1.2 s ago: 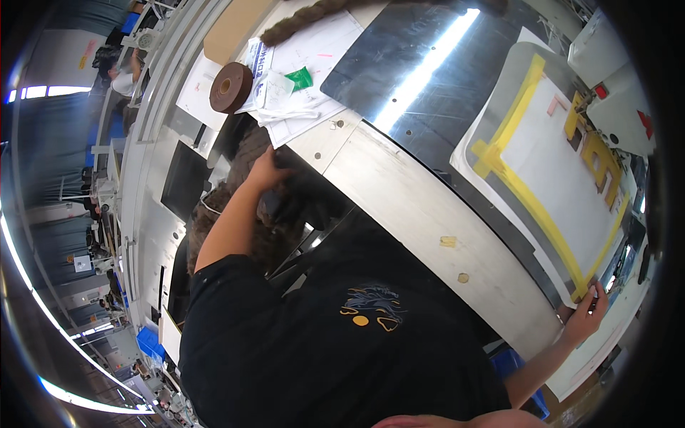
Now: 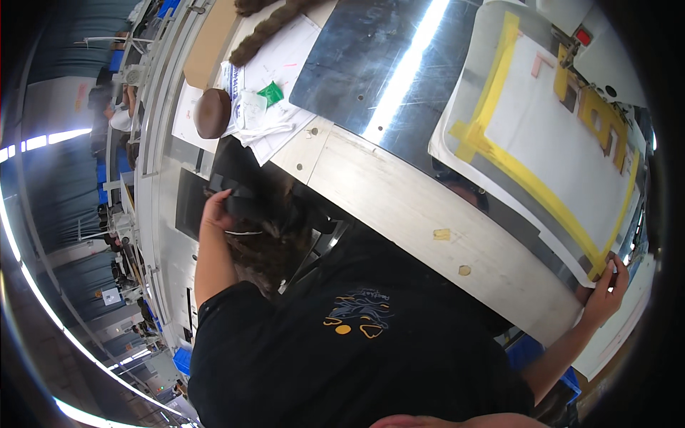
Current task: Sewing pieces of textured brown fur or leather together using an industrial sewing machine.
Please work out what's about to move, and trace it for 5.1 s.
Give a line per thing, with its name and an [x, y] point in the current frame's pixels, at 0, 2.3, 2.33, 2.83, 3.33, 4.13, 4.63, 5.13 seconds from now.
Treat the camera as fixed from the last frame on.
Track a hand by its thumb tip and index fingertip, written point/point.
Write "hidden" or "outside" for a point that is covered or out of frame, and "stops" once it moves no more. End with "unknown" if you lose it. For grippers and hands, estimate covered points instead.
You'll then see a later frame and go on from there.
brown fur panel with black straps: [280, 212] [502, 246] [504, 242] [520, 212] [534, 207] [540, 219] [545, 197] [552, 193]
left hand: [228, 190]/[237, 186] [554, 111]/[546, 113] [549, 102]/[540, 106] [529, 43]/[522, 42] [504, 79]/[497, 62] [501, 150]/[520, 97] [514, 113]/[518, 81] [521, 94]/[520, 64]
right hand: [612, 265]/[617, 258] [588, 192]/[586, 176] [595, 191]/[592, 179] [620, 155]/[620, 177] [610, 214]/[620, 199] [592, 228]/[602, 216] [605, 188]/[607, 179] [612, 176]/[613, 163]

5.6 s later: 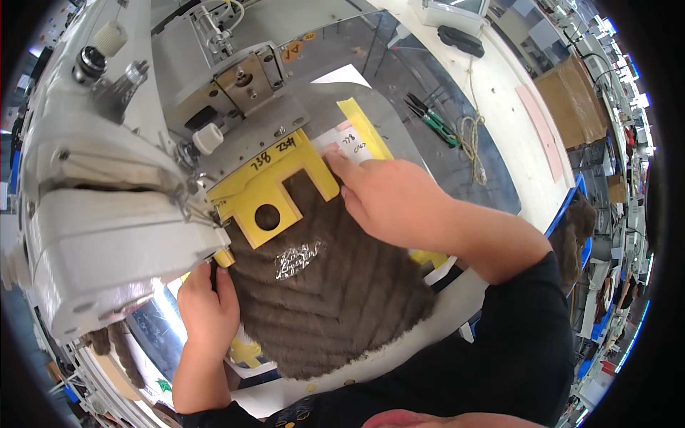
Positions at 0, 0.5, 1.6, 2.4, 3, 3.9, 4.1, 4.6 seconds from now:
brown fur panel with black straps: [324, 287] [323, 288] [325, 278] [325, 279] [331, 260] [335, 364] stops
long brown fur strip: [118, 342] [118, 342] [118, 342] [118, 342] [118, 342] [212, 402] [282, 347] [300, 357]
left hand: [220, 269]/[215, 270] [220, 274]/[210, 256] [238, 266]/[229, 255] [229, 254]/[219, 235] [161, 253]/[154, 249] [259, 337]/[252, 328] [234, 324]/[226, 306] [255, 352]/[259, 313]
right hand: [353, 195]/[340, 155] [362, 198]/[343, 164] [374, 167]/[359, 147] [363, 170]/[347, 148] [366, 166]/[350, 143] [316, 346]/[284, 333] [404, 251]/[384, 243] [339, 308]/[330, 294]

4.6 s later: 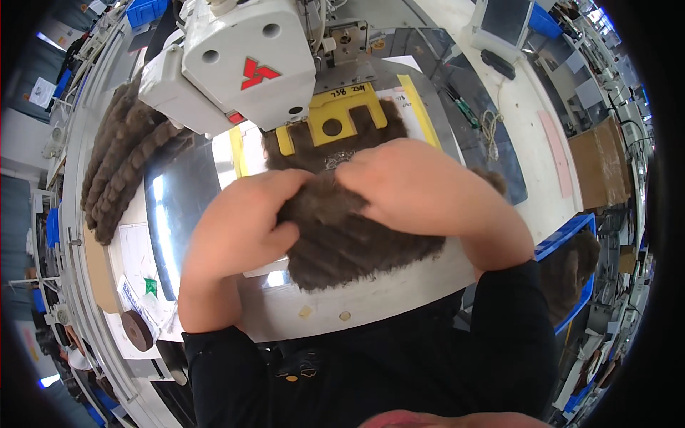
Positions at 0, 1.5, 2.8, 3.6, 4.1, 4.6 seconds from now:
long brown fur strip: [337, 198] [321, 216] [353, 264] [357, 227] [345, 236] [338, 231]
left hand: [284, 222]/[304, 184] [294, 254]/[267, 193] [304, 225]/[319, 192] [355, 214]/[339, 166] [336, 209]/[361, 176] [299, 192]/[316, 159]
right hand: [370, 200]/[366, 184] [373, 212]/[369, 193] [337, 234]/[322, 194] [355, 132]/[365, 118] [346, 127]/[348, 129] [319, 136]/[324, 124]

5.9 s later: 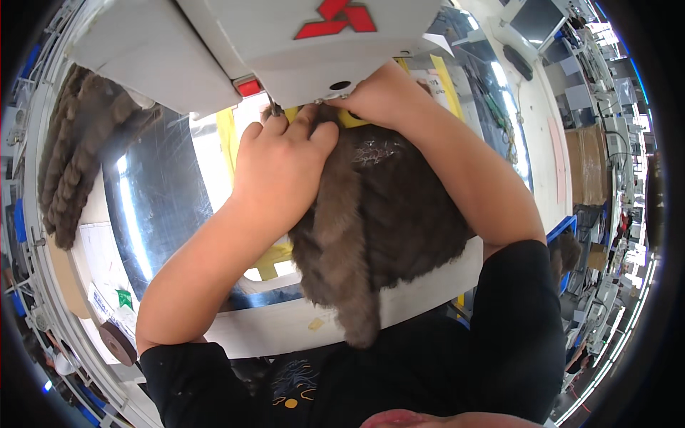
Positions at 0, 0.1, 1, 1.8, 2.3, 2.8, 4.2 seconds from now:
long brown fur strip: [340, 225] [342, 225] [339, 218] [349, 220] [349, 220] [348, 219] [370, 217]
left hand: [307, 150]/[315, 135] [307, 149]/[317, 133] [303, 154]/[311, 131] [308, 152]/[317, 129] [303, 151]/[318, 125] [302, 153]/[316, 127] [339, 181]/[349, 149]
right hand: [323, 92]/[319, 71] [328, 92]/[323, 74] [352, 130]/[342, 127] [361, 126]/[333, 121] [355, 121]/[334, 115] [352, 124]/[333, 116] [374, 120]/[352, 115]

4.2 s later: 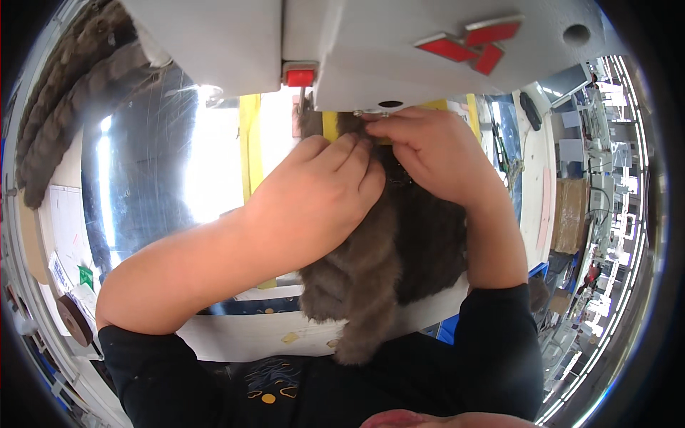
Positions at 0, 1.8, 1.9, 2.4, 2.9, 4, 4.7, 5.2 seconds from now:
long brown fur strip: [371, 241] [351, 235] [348, 232] [318, 235] [318, 240] [321, 256] [325, 256] [178, 293]
left hand: [347, 197]/[365, 166] [310, 183]/[337, 126] [298, 188]/[330, 121] [285, 170]/[325, 115] [281, 186]/[317, 128] [283, 207]/[319, 151] [323, 323]/[339, 303] [169, 356]/[146, 317]
right hand: [396, 141]/[374, 130] [392, 124]/[371, 110] [385, 139]/[355, 125] [367, 139]/[338, 126] [369, 152]/[341, 141] [370, 165]/[358, 163] [367, 145]/[352, 136] [332, 189]/[318, 180]

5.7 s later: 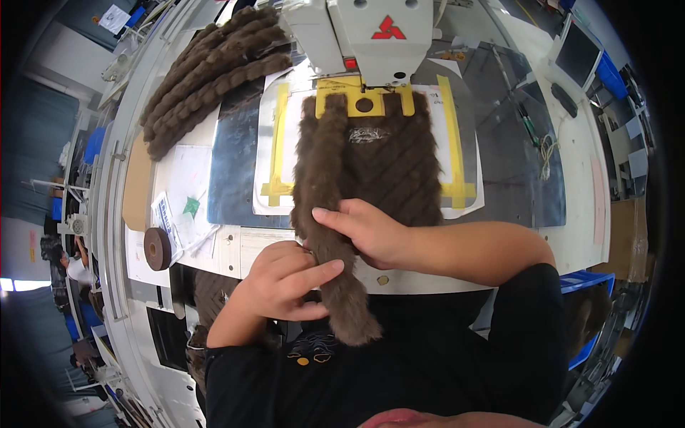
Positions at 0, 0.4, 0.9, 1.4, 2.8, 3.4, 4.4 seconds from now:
long brown fur strip: [321, 214] [320, 209] [265, 192] [317, 222] [314, 219] [303, 218] [347, 180]
left hand: [331, 299]/[337, 263] [331, 187]/[313, 154] [276, 161]/[281, 143] [314, 185]/[321, 168] [312, 297]/[322, 262] [306, 291]/[303, 248] [378, 250]/[372, 234]
right hand: [313, 212]/[308, 230] [304, 242]/[305, 229] [294, 275]/[300, 274] [304, 243]/[312, 267] [309, 312]/[336, 318] [319, 323]/[344, 321] [405, 260]/[416, 228]

